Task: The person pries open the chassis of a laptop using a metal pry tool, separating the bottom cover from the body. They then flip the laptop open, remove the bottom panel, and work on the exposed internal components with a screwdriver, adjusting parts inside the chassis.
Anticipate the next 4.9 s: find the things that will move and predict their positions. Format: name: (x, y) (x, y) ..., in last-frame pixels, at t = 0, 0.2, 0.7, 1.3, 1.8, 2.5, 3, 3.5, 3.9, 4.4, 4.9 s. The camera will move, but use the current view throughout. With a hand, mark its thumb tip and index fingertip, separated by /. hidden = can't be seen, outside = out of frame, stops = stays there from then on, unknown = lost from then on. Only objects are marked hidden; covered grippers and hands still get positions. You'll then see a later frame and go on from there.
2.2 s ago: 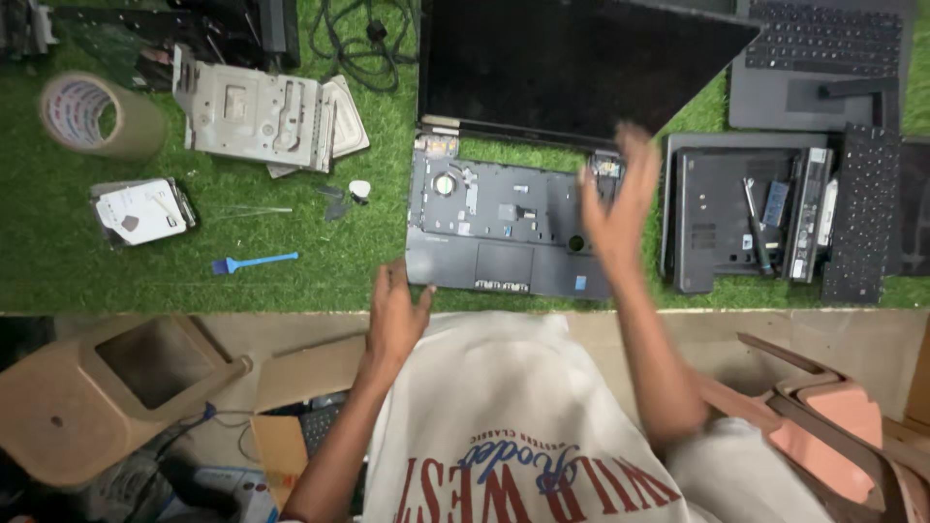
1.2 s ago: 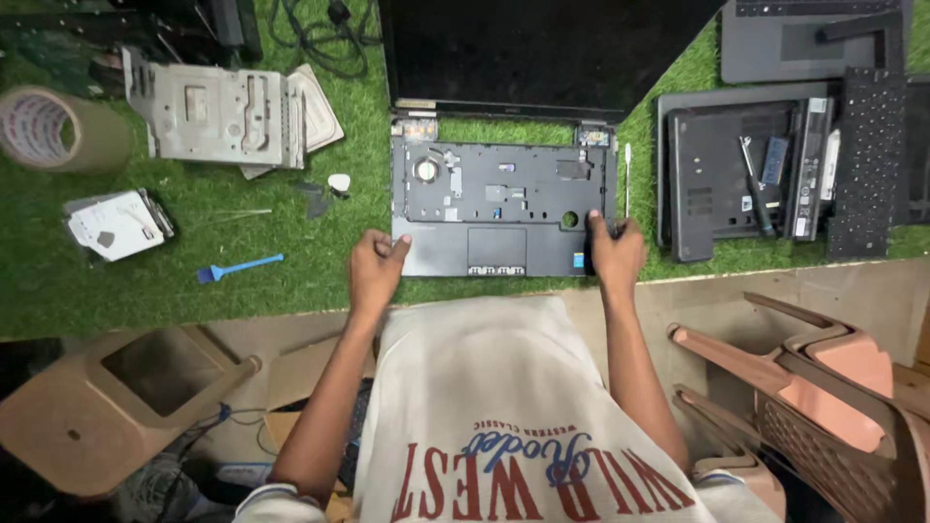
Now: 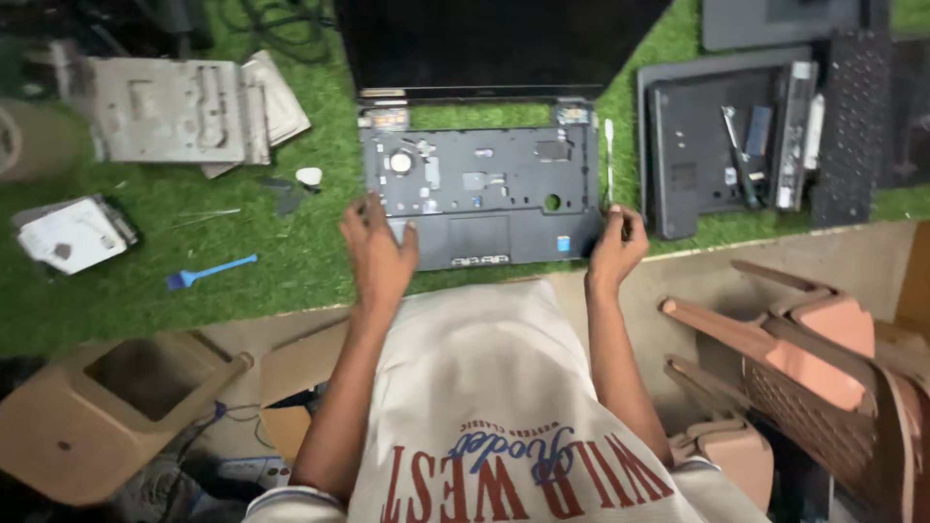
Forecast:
open black laptop with keyboard removed: (481, 144) (480, 147) (480, 147) (480, 144) (480, 147) (478, 144) (477, 139) (480, 128) stops
left hand: (409, 228)/(373, 191) (403, 228)/(369, 193) (415, 240)/(381, 203) (390, 239)/(363, 218) (379, 222)/(365, 212) (407, 186)/(447, 179) (419, 149)/(483, 157) (423, 126)/(486, 140) stops
right hand: (617, 202)/(611, 201) (614, 219)/(627, 195) (609, 240)/(630, 214) (590, 176)/(593, 196) (581, 189)/(584, 193) (576, 182)/(577, 185) (570, 172)/(582, 176) (569, 162)/(581, 175) (570, 160)/(576, 166) stops

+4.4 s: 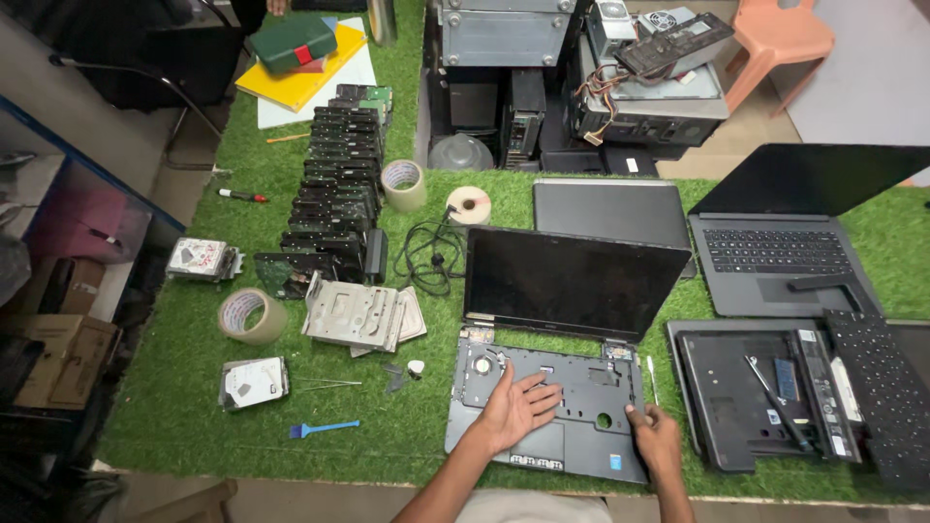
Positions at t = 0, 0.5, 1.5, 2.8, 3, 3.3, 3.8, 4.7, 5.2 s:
left hand: (507, 356)/(549, 373) (506, 356)/(548, 372) (594, 393)/(589, 355) (586, 364)/(592, 357) (586, 364)/(590, 359) (586, 368)/(591, 356) (588, 364)/(587, 356) (421, 418)/(492, 425) (361, 403)/(415, 397)
right hand: (626, 402)/(632, 409) (626, 401)/(631, 407) (624, 381)/(644, 396) (623, 378)/(632, 398) (625, 380)/(632, 397) stops

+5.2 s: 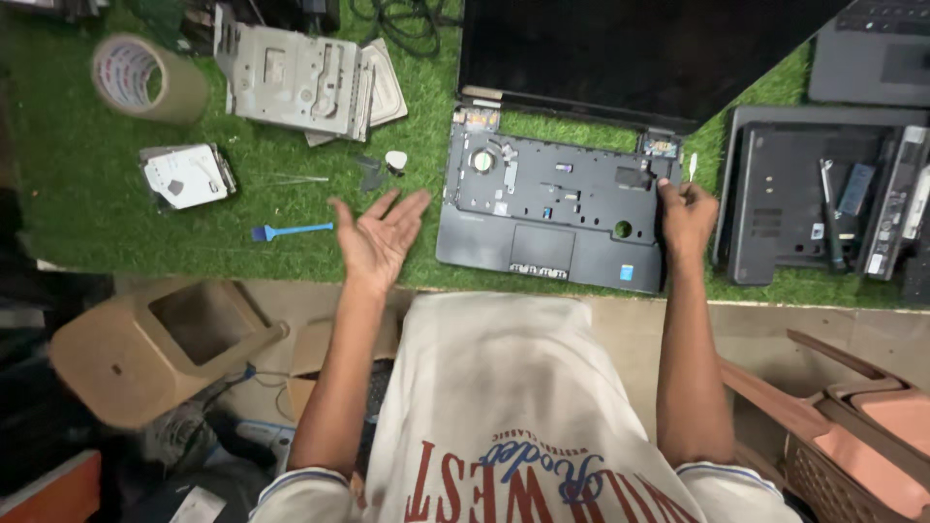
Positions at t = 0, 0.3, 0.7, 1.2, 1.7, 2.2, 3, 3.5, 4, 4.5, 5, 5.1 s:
left hand: (330, 189)/(398, 180) (457, 169)/(455, 150) (523, 135)/(537, 114) (534, 141)/(545, 123) (535, 141)/(552, 119) (538, 138)/(551, 128) (539, 146)/(549, 130) (631, 169)/(644, 132) (626, 172)/(645, 130) stops
right hand: (660, 170)/(668, 194) (660, 170)/(665, 194) (661, 169)/(664, 190) (661, 170)/(669, 195) (662, 171)/(666, 191) (661, 170)/(675, 193) (658, 183)/(667, 207) (654, 185)/(659, 201) (653, 187)/(656, 197) (655, 183)/(654, 197) (652, 188)/(654, 201) (652, 189)/(658, 207)

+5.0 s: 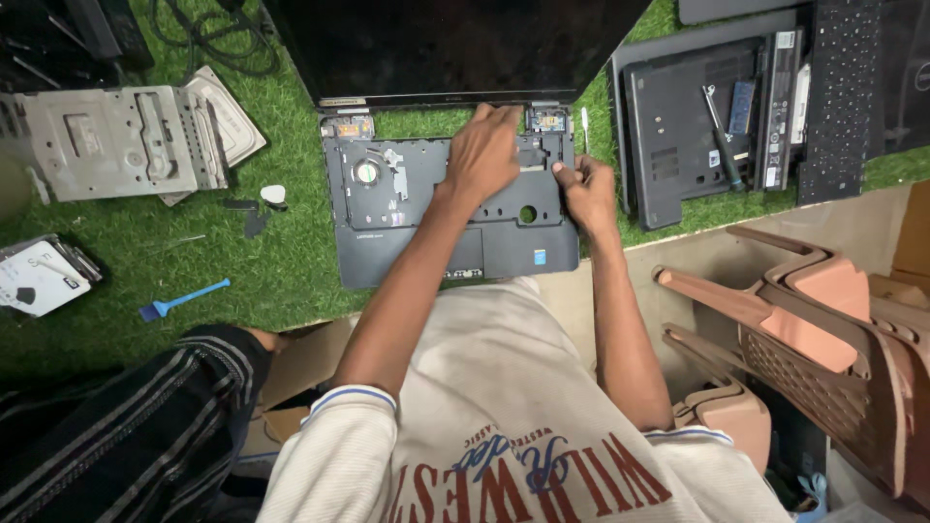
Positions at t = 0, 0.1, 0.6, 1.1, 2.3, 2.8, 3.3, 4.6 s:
left hand: (516, 143)/(523, 96) (515, 145)/(523, 98) (522, 144)/(522, 107) (513, 122)/(521, 108) (530, 130)/(500, 115) (531, 124)/(500, 108) (529, 122)/(499, 114) (489, 111)/(441, 136)
right hand: (548, 152)/(554, 165) (548, 154)/(559, 169) (552, 155)/(560, 169) (551, 157)/(555, 170) (558, 157)/(571, 167) (567, 163)/(572, 172) (568, 171)/(570, 174) (612, 145)/(572, 151)

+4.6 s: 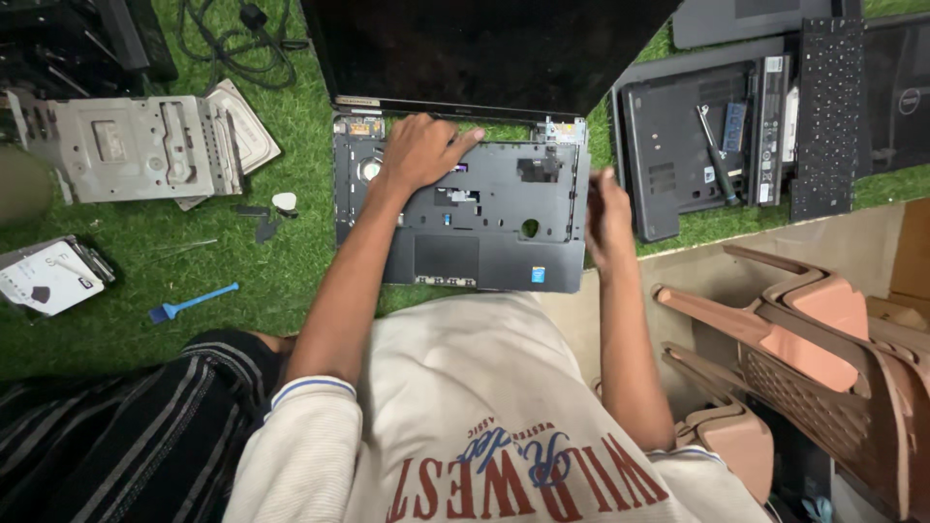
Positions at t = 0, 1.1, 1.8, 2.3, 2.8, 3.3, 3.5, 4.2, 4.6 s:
left hand: (493, 126)/(446, 150) (499, 122)/(453, 147) (499, 121)/(457, 144) (467, 106)/(445, 118) (334, 190)/(328, 175) (395, 170)/(391, 148) (399, 164)/(398, 150) (404, 160)/(396, 146) (393, 196)/(389, 187)
right hand: (610, 160)/(572, 166) (547, 151)/(537, 140) (598, 128)/(541, 134) (539, 177)/(493, 178) (508, 172)/(465, 174) (506, 166)/(462, 165) (508, 169)/(465, 166) (508, 172)/(469, 164) (517, 177)/(480, 168)

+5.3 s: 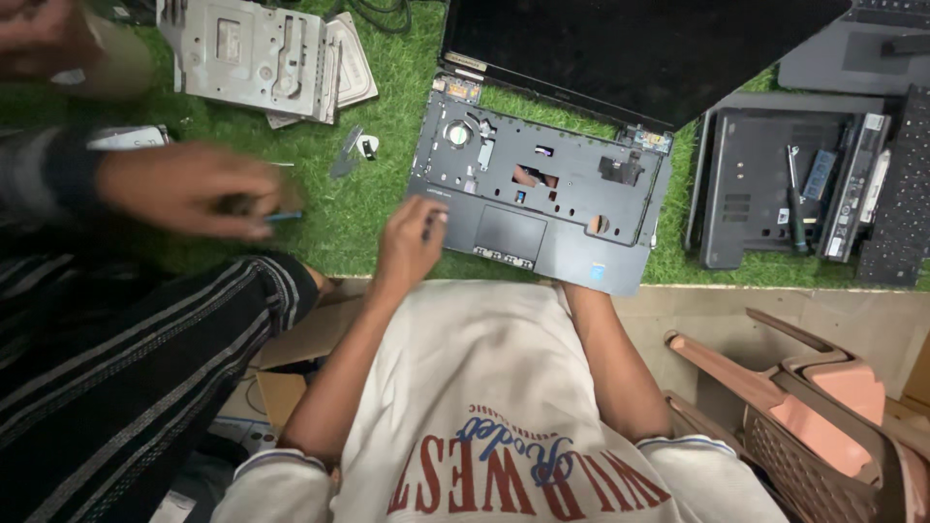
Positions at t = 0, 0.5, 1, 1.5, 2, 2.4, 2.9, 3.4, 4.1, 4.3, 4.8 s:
open black laptop with keyboard removed: (546, 142) (546, 145) (547, 154) (555, 164) (548, 156) (551, 156) (552, 148) (547, 144) (545, 144) (543, 145) (531, 148)
left hand: (442, 213)/(443, 206) (418, 166)/(412, 138) (422, 179)/(414, 151) (427, 183)/(412, 157) (403, 196)/(407, 175) (402, 219)/(397, 196) (409, 224)/(412, 239) (415, 218)/(413, 235) (415, 217)/(414, 235) (413, 223)/(410, 241) (403, 219)/(400, 238)
right hand: (599, 182)/(569, 160) (605, 211)/(579, 192) (654, 256)/(602, 235) (645, 285)/(611, 269) (634, 267)/(615, 259) (625, 267)/(612, 259) (637, 264)/(623, 256) (616, 236)/(620, 239) (451, 223)/(437, 175) (461, 234)/(448, 198) (740, 257)/(753, 257)

